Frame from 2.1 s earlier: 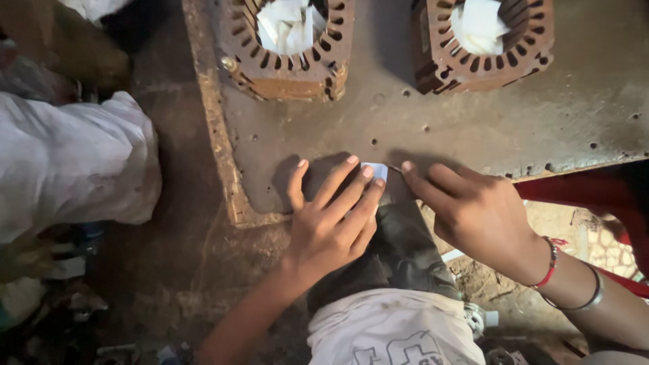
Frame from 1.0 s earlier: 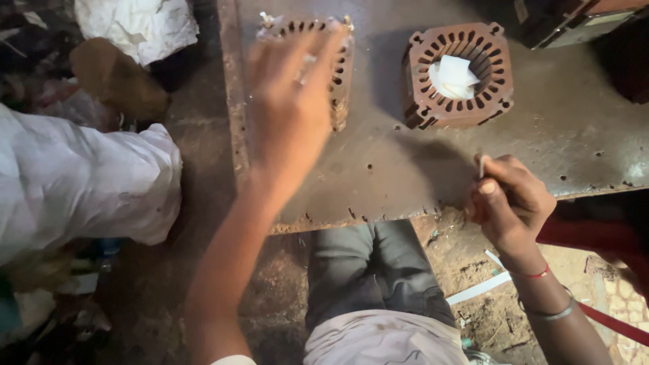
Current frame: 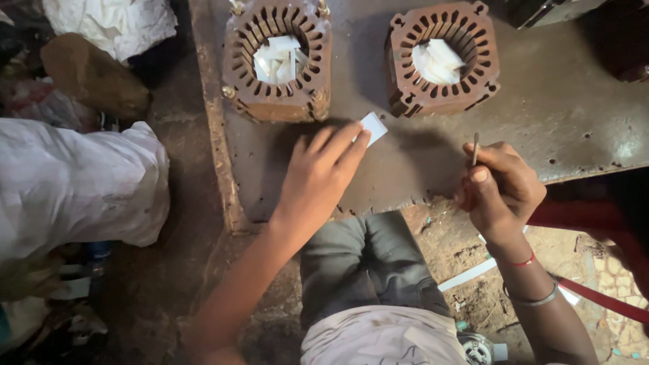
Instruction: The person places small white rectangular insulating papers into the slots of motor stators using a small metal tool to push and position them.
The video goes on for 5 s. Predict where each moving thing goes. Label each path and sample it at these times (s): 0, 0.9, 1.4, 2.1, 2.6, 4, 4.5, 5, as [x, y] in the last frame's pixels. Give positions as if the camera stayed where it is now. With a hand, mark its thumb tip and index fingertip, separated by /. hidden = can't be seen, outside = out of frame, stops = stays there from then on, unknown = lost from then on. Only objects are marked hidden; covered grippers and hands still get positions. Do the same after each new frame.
small red-handled screwdriver: [475, 158] [387, 188] [385, 183] [386, 221] [377, 178] [428, 149] [435, 148] [437, 148]
white insulating paper piece: [371, 130] [365, 180] [361, 174] [354, 185] [352, 186] [318, 175] hidden hidden
white insulating paper piece: [374, 127] [368, 144] stops
left hand: [348, 163]/[360, 134] [355, 220]/[366, 191] [361, 218]/[367, 175] [367, 205]/[366, 190] [349, 217]/[358, 194] [317, 193]/[328, 186] [316, 65]/[297, 58] [306, 64]/[292, 80]
right hand: [479, 171]/[471, 151] [433, 216]/[394, 184] [424, 207]/[392, 179] [426, 221]/[388, 221] [423, 212]/[384, 177] [443, 163]/[426, 146] [451, 162]/[436, 146] [451, 161]/[437, 149]

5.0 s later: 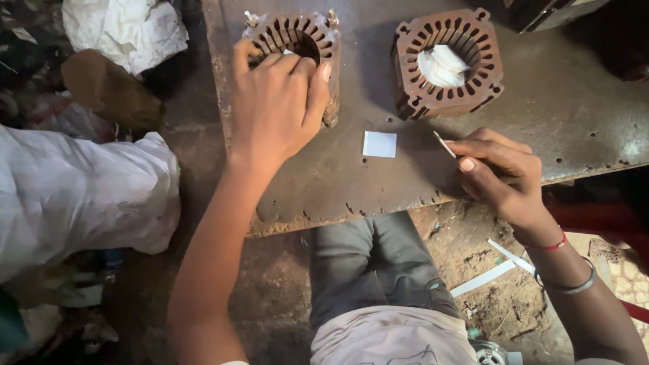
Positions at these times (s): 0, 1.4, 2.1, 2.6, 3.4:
small red-handled screwdriver: [448, 149] [420, 173] [380, 182] [383, 265] [378, 204]
white insulating paper piece: [379, 144] [357, 177] [359, 184] [364, 183] [357, 197]
left hand: [322, 69]/[308, 85] [377, 223]/[365, 179] [363, 215]/[363, 181] [357, 211]/[367, 198] [349, 227]/[360, 209]
right hand: [463, 161]/[449, 149] [439, 184]/[426, 165] [418, 213]/[387, 179] [431, 279]/[392, 260] [426, 228]/[385, 199]

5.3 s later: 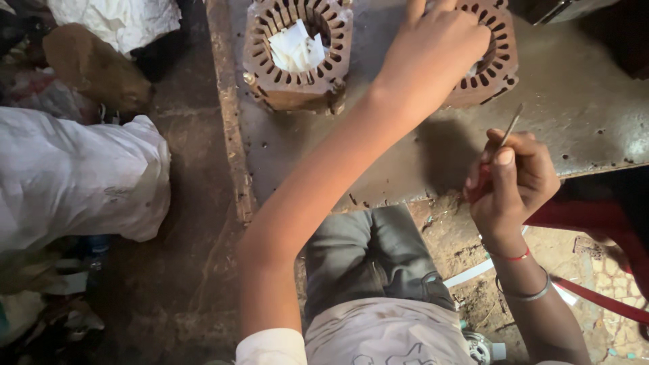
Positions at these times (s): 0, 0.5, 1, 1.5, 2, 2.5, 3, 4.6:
small red-handled screwdriver: [505, 138] [508, 143] [514, 144] [411, 174] [405, 181] [403, 191] [411, 191] [471, 155]
white insulating paper piece: hidden hidden [410, 162] [381, 169] [379, 167] [375, 171] [370, 180] hidden
left hand: [464, 50]/[466, 48] [487, 23]/[508, 2] [401, 161]/[414, 146] [393, 222]/[378, 170] [382, 206]/[386, 178] [385, 186]/[385, 168] [363, 201]/[376, 188] unknown
right hand: [504, 151]/[496, 141] [510, 153]/[497, 151] [513, 157]/[498, 152] [453, 202]/[423, 172] [455, 210]/[417, 174] [457, 211]/[415, 185] [458, 221]/[424, 192] [476, 168]/[472, 150]

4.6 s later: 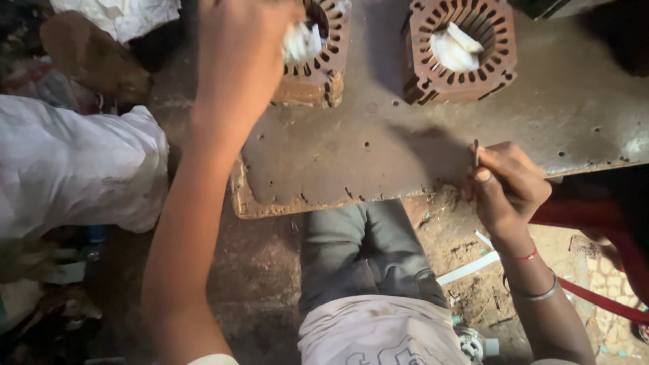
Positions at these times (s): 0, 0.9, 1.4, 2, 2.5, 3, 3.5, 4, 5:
small red-handled screwdriver: [476, 159] [498, 159] [502, 160] [431, 177] [402, 175] [396, 196] [411, 182] [393, 187] [460, 152]
white insulating paper piece: hidden hidden hidden [378, 174] [378, 172] [377, 172] [373, 174] [372, 171] [316, 104]
right hand: [480, 172]/[476, 154] [500, 172]/[490, 156] [503, 171]/[492, 159] [457, 195]/[443, 173] [450, 209]/[410, 173] [446, 211]/[405, 196] [457, 208]/[422, 181] [447, 205]/[403, 184] [472, 169]/[463, 154]

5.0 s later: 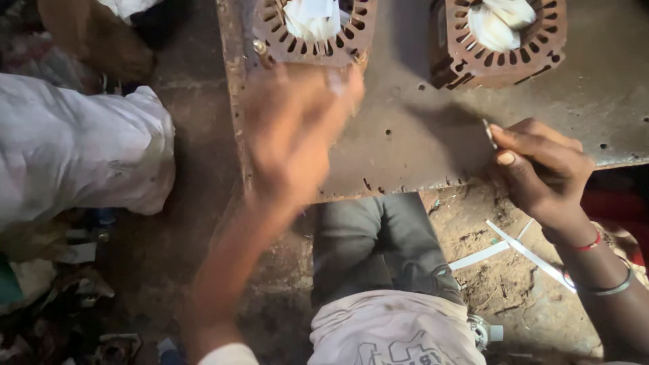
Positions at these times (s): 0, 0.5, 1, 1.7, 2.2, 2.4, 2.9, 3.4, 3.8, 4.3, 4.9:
small red-handled screwdriver: [491, 137] [533, 134] [545, 141] [438, 158] [420, 170] [421, 159] [423, 232] [422, 164] [420, 173] [417, 183] [421, 184]
white insulating paper piece: hidden hidden hidden [400, 157] [399, 160] [397, 154] [399, 167] [394, 170] stops
left hand: [334, 114]/[350, 98] [372, 17]/outside outside [406, 192]/[407, 169] [397, 194]/[402, 174] [397, 189]/[404, 158] [390, 185]/[394, 177] [394, 196]/[406, 177] [393, 195]/[407, 184] [389, 186]/[394, 179] [390, 196]/[399, 179]
right hand: [503, 155]/[495, 138] [536, 155]/[542, 125] [550, 161]/[546, 136] [479, 189]/[454, 159] [471, 204]/[431, 163] [466, 188]/[432, 152] [474, 244]/[434, 225] [471, 198]/[432, 161] [471, 200]/[430, 168] [478, 205]/[425, 178] [479, 206]/[429, 178]

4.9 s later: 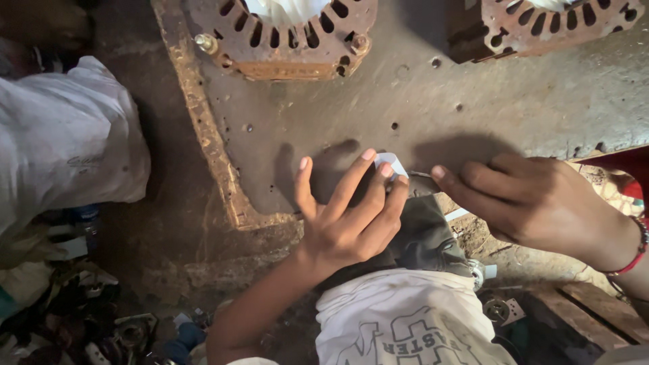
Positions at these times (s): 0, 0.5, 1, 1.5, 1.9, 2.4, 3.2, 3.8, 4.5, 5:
small red-handled screwdriver: [424, 174] [431, 164] [421, 173] [419, 176] [509, 138] [524, 135] [538, 139] [544, 134] [602, 144] [607, 153]
white insulating paper piece: [390, 166] [398, 168] [388, 164] [389, 167] [398, 217] hidden hidden hidden hidden hidden
left hand: [389, 198]/[400, 179] [407, 208]/[416, 185] [400, 203]/[399, 178] [398, 199]/[399, 166] [389, 220]/[408, 212] unknown
right hand: [491, 198]/[436, 171] [495, 189]/[444, 161] [486, 198]/[438, 172] [475, 198]/[429, 178] [517, 161]/[508, 148] [531, 155]/[529, 135] [542, 156]/[532, 131] [548, 153]/[529, 130] [600, 168]/[584, 136] [604, 174]/[583, 139]

